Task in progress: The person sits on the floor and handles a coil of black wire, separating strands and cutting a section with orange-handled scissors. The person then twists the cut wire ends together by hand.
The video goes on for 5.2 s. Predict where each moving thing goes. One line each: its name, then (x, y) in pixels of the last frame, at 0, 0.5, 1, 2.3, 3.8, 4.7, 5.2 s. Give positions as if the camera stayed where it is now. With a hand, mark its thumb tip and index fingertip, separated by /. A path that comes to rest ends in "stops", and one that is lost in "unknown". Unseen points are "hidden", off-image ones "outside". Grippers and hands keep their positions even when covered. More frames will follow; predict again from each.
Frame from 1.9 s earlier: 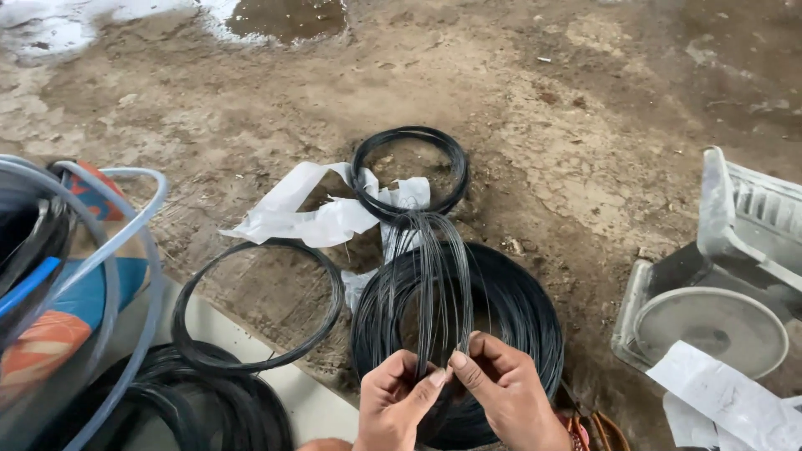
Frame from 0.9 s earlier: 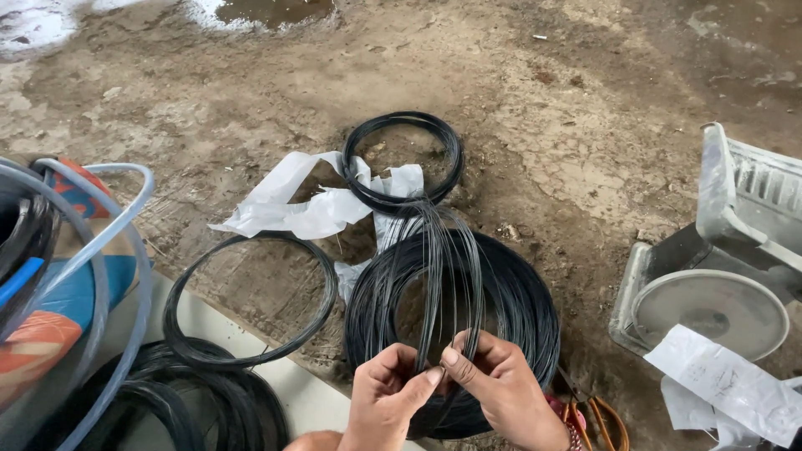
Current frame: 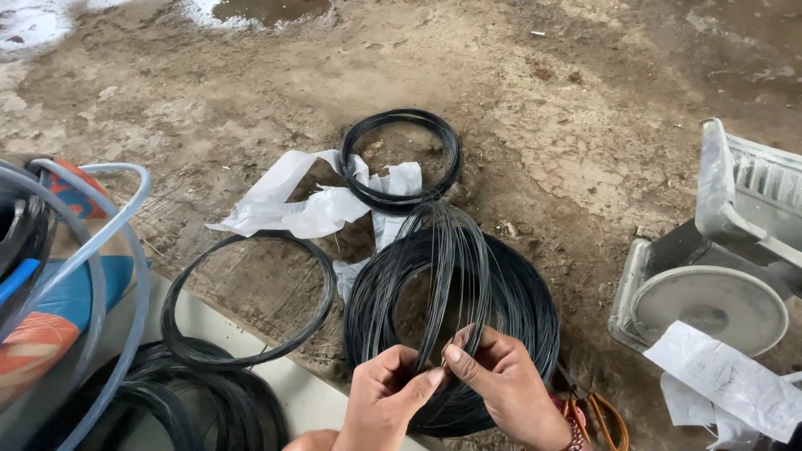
left hand: (436, 376)/(431, 382) (436, 378)/(428, 384) (430, 372)/(426, 376) (437, 375)/(430, 379) (433, 380)/(422, 373) stops

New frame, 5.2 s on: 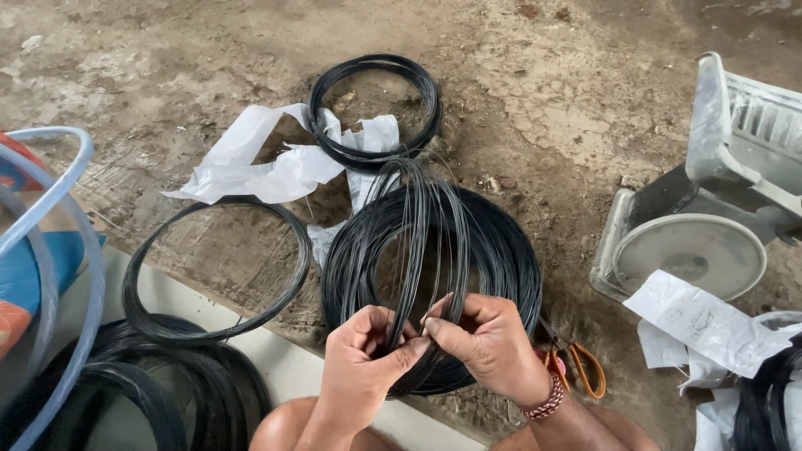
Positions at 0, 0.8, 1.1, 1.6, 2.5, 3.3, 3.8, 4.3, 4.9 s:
bundle of black wire loops: (431, 261) (428, 265) (419, 261) (415, 259) (429, 266) (435, 269) (424, 264) (428, 263) (409, 255)
left hand: (421, 346)/(408, 339) (412, 346)/(401, 339) (403, 341)/(394, 331) (405, 347)/(393, 336) (418, 349)/(407, 338) (425, 349)/(415, 343) (414, 344)/(399, 341) (416, 342)/(408, 333) (400, 332)/(388, 322)
right hand: (434, 329)/(429, 327) (434, 332)/(430, 331) (434, 336)/(431, 330) (430, 321)/(424, 315) (439, 328)/(431, 331) (438, 334)/(434, 330) (434, 328)/(432, 329) (434, 325)/(430, 326) (441, 317)/(445, 316)

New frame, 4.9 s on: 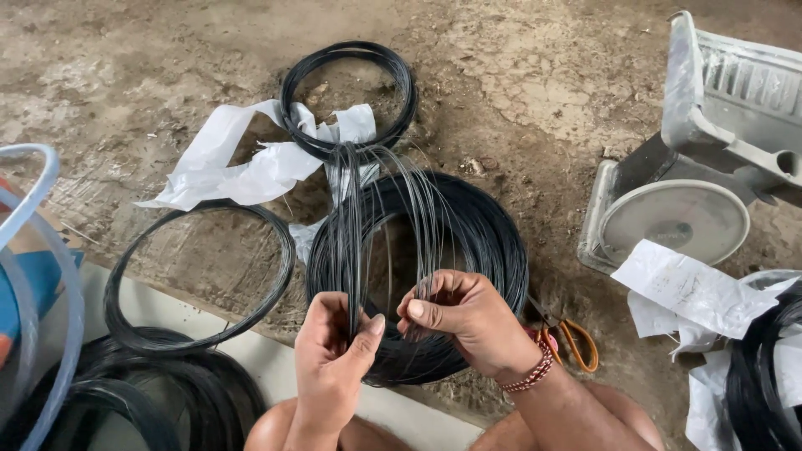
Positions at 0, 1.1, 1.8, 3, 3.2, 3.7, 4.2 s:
left hand: (376, 326)/(363, 318) (402, 336)/(400, 335) (383, 333)/(383, 333) (382, 326)/(386, 323) (401, 334)/(405, 340) (387, 327)/(386, 329) (399, 333)/(400, 331)
right hand: (415, 309)/(420, 307) (417, 310)/(411, 289) stops

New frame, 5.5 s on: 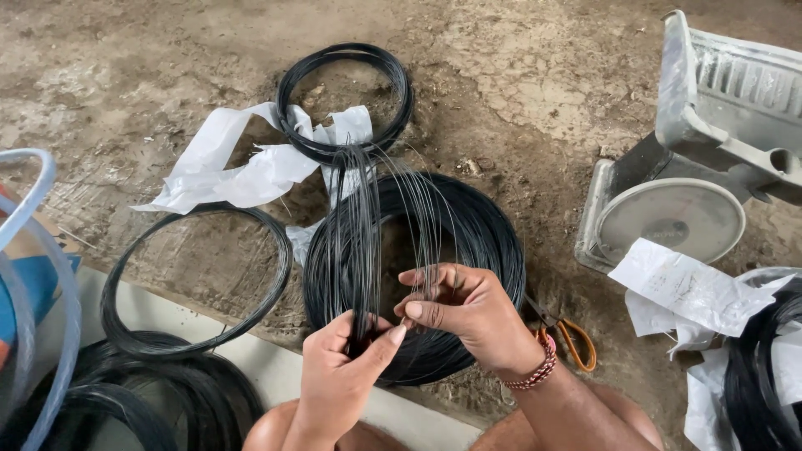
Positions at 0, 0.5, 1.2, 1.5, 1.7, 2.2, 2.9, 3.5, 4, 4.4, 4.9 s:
right hand: (416, 312)/(405, 283) (415, 311)/(406, 282) (417, 310)/(409, 284) (415, 311)/(408, 286) (417, 310)/(407, 282) (417, 311)/(409, 279) (415, 312)/(408, 280) (415, 309)/(408, 279) (417, 303)/(414, 291) (412, 311)/(408, 299) (410, 313)/(405, 298)

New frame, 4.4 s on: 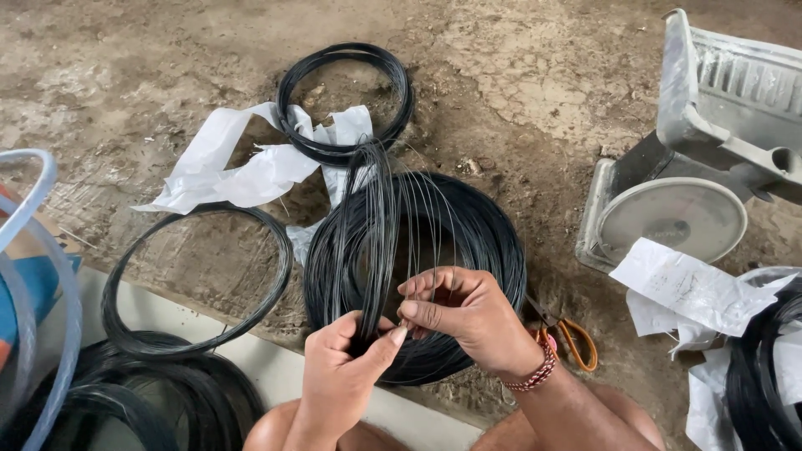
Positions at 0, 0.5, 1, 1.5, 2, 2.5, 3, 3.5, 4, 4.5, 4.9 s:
bundle of black wire loops: (385, 248) (388, 248) (381, 248) (394, 248) (388, 249) (357, 245) (369, 248) (345, 244) (340, 244) (315, 246) (338, 245)
left hand: (397, 337)/(397, 337) (399, 338)/(397, 339) (405, 340)/(398, 337) (406, 342)/(408, 341) (401, 340)/(398, 332) (374, 325)/(380, 323) (395, 326)/(415, 315) (373, 323)/(384, 319) (363, 325)/(375, 327) (335, 316)/(349, 322) (380, 325)/(374, 312)
right hand: (412, 310)/(408, 298) (410, 312)/(405, 297) (410, 312)/(405, 293) (410, 315)/(405, 292) (409, 316)/(402, 290) (409, 316)/(403, 286) (417, 288)/(396, 247) (402, 327)/(390, 300) (395, 311)/(362, 296) (461, 242)/(520, 215) (405, 342)/(373, 262)

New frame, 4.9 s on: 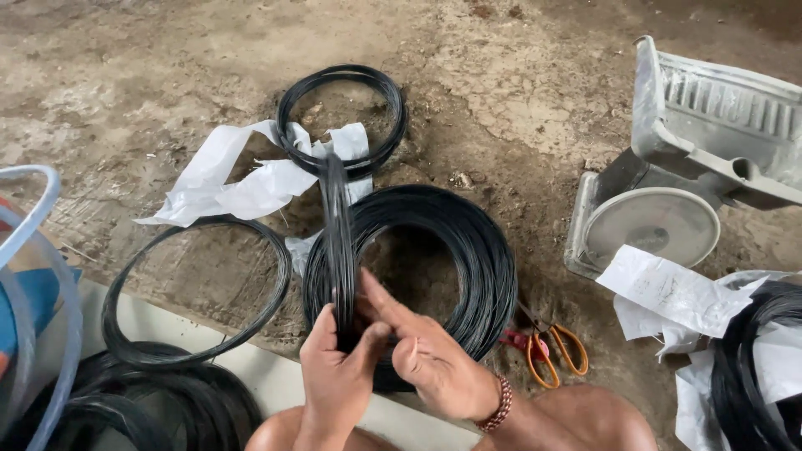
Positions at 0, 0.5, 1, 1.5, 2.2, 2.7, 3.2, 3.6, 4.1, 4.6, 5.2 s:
bundle of black wire loops: (338, 251) (210, 230) (68, 250) (93, 254) (216, 254) (329, 248) (310, 247) (309, 258) (250, 255) (280, 251) (324, 249)
left hand: (377, 326)/(372, 314) (187, 360)/(224, 374) outside outside (224, 381)/(251, 376) (342, 319)/(361, 336) (315, 312)/(330, 323) (348, 328)/(351, 322) (272, 318)/(297, 335) (266, 309)/(300, 331) (387, 333)/(385, 324)
right hand: (402, 333)/(372, 263) (499, 220)/(529, 198) (450, 266)/(479, 229) (317, 323)/(298, 277) (455, 191)/(458, 193) (328, 165)/(349, 133) (342, 166)/(361, 137) (301, 187)/(285, 196) (305, 441)/(281, 381) (382, 298)/(397, 271) (371, 357)/(345, 280)

